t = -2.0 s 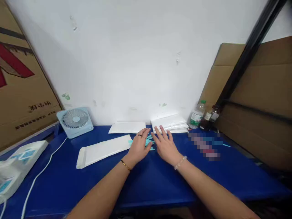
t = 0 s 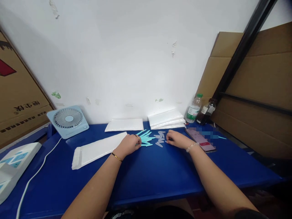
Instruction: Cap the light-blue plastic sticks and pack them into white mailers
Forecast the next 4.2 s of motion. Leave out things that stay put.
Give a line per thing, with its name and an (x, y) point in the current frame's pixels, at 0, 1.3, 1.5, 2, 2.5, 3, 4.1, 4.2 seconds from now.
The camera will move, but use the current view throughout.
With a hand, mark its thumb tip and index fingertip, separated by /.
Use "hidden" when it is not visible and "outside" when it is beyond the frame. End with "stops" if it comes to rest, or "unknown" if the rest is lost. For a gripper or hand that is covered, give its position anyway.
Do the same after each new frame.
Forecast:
light-blue plastic stick: hidden (144, 137) (145, 137) (148, 138) (148, 140) (147, 159) stops
left hand: (140, 144)/(140, 146) (140, 137)/(140, 141) (140, 138)/(140, 141) (142, 138)/(141, 141) (143, 141)/(142, 144) (139, 144)/(141, 141) (146, 139)/(146, 146) (147, 140)/(146, 146)
right hand: (168, 142)/(168, 142) (168, 142)/(168, 142) (168, 140)/(166, 141) (157, 138)/(157, 138) (155, 141)/(154, 141) (161, 144)/(161, 145) (161, 133)/(162, 135) (162, 133)/(162, 134)

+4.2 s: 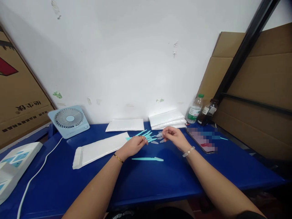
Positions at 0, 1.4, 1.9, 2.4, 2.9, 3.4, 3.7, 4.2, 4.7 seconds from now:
light-blue plastic stick: (149, 139) (144, 156) stops
light-blue plastic stick: hidden (148, 143) (148, 140) (149, 140) (150, 151) stops
light-blue plastic stick: hidden hidden hidden hidden hidden (146, 141) (147, 139) (148, 138) (149, 135)
left hand: (148, 140)/(147, 147) (141, 145)/(140, 146) (138, 141)/(138, 143) (138, 141)/(139, 144) (143, 148)/(143, 145) (140, 140)/(139, 143) (142, 139)/(141, 142) (143, 139)/(142, 142) (144, 137)/(143, 140)
right hand: (163, 133)/(163, 134) (158, 144)/(157, 145) (164, 137)/(164, 139) (162, 140)/(160, 141) (163, 144)/(162, 144) (163, 141)/(163, 143) (162, 140)/(163, 141) (163, 134)/(162, 133) (164, 131)/(163, 132)

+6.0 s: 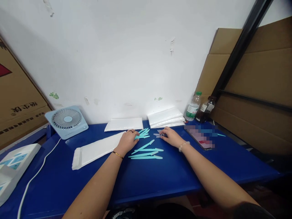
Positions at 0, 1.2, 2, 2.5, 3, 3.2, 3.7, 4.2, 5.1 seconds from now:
light-blue plastic stick: (142, 137) (150, 143) (149, 146) stops
light-blue plastic stick: hidden hidden (144, 136) (148, 137) (146, 144) stops
light-blue plastic stick: hidden hidden hidden hidden (141, 133) (139, 132) (145, 128) (145, 134) (147, 134)
left hand: (138, 139)/(139, 136) (146, 142)/(143, 145) (139, 135)/(138, 139) (142, 136)/(141, 139) (140, 138)/(139, 137) (138, 137)/(137, 139) (139, 132)/(138, 134) (142, 136)/(136, 142) (141, 137)/(136, 142)
right hand: (162, 136)/(160, 135) (157, 142)/(157, 142) (158, 137)/(157, 138) (155, 137)/(156, 138) (166, 129)/(165, 130) (162, 133)/(164, 133) (163, 129)/(162, 130) (165, 128)/(163, 126) (161, 132)/(160, 131)

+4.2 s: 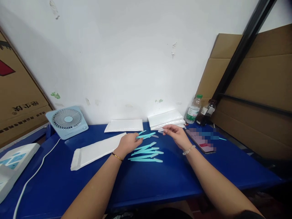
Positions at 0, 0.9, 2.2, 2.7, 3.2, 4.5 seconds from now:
light-blue plastic stick: (146, 137) (146, 137) (146, 141) (149, 136) (150, 142) hidden
light-blue plastic stick: (146, 136) (147, 136) (148, 147) (148, 147) (148, 147) hidden
light-blue plastic stick: (142, 132) (142, 132) (142, 132) (142, 132) (142, 132) (149, 134)
left hand: (142, 138)/(136, 144) (141, 139)/(136, 144) (137, 142)/(138, 144) (138, 138)/(137, 141) (142, 142)/(141, 144) (143, 137)/(142, 140)
right hand: (165, 130)/(164, 129) (161, 134)/(161, 133) (161, 136)/(161, 136) (161, 134)/(161, 134) (161, 136)/(160, 137) (163, 130)/(162, 129)

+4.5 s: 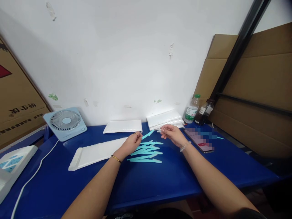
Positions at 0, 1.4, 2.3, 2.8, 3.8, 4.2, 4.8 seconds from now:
white bubble mailer: (98, 153) (98, 153) (98, 153) (98, 153) (104, 158) (108, 150) (115, 189)
bunch of capped light-blue sticks: hidden hidden (151, 150) (161, 146) (184, 159) (182, 167) (174, 191)
left hand: (142, 137)/(141, 141) (145, 140)/(145, 142) (147, 154)/(147, 151) (159, 150)/(157, 151) (115, 158)/(109, 142) (116, 141)/(111, 140) (97, 201)/(130, 158)
right hand: (162, 130)/(161, 129) (155, 137)/(156, 139) (155, 153)/(152, 150) (167, 132)/(154, 128) (176, 155)/(174, 152) (171, 165)/(166, 157) (158, 183)/(173, 192)

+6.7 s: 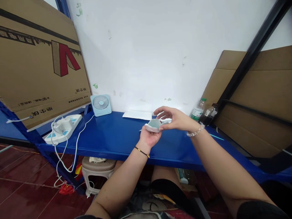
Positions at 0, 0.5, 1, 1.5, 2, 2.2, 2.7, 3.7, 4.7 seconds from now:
white bubble mailer: (153, 126) (154, 123) (148, 128) (173, 112) stops
white bubble mailer: (137, 114) (137, 114) (137, 114) (137, 114) (138, 113) (136, 122) (148, 124) (133, 105) (122, 127)
left hand: (152, 123)/(156, 118) (148, 123)/(155, 120) (144, 126)/(149, 123) (137, 132)/(138, 130) (136, 131)/(135, 129) (135, 129)/(133, 128) (147, 116)/(142, 113) (142, 104)/(136, 94) (155, 126)/(152, 127)
right hand: (161, 129)/(155, 115) (167, 123)/(165, 122) (156, 129)/(154, 125) (180, 108)/(184, 108) (149, 118)/(147, 118) (154, 124)/(149, 121) (161, 142)/(160, 125) (159, 138)/(156, 132) (162, 128)/(163, 128)

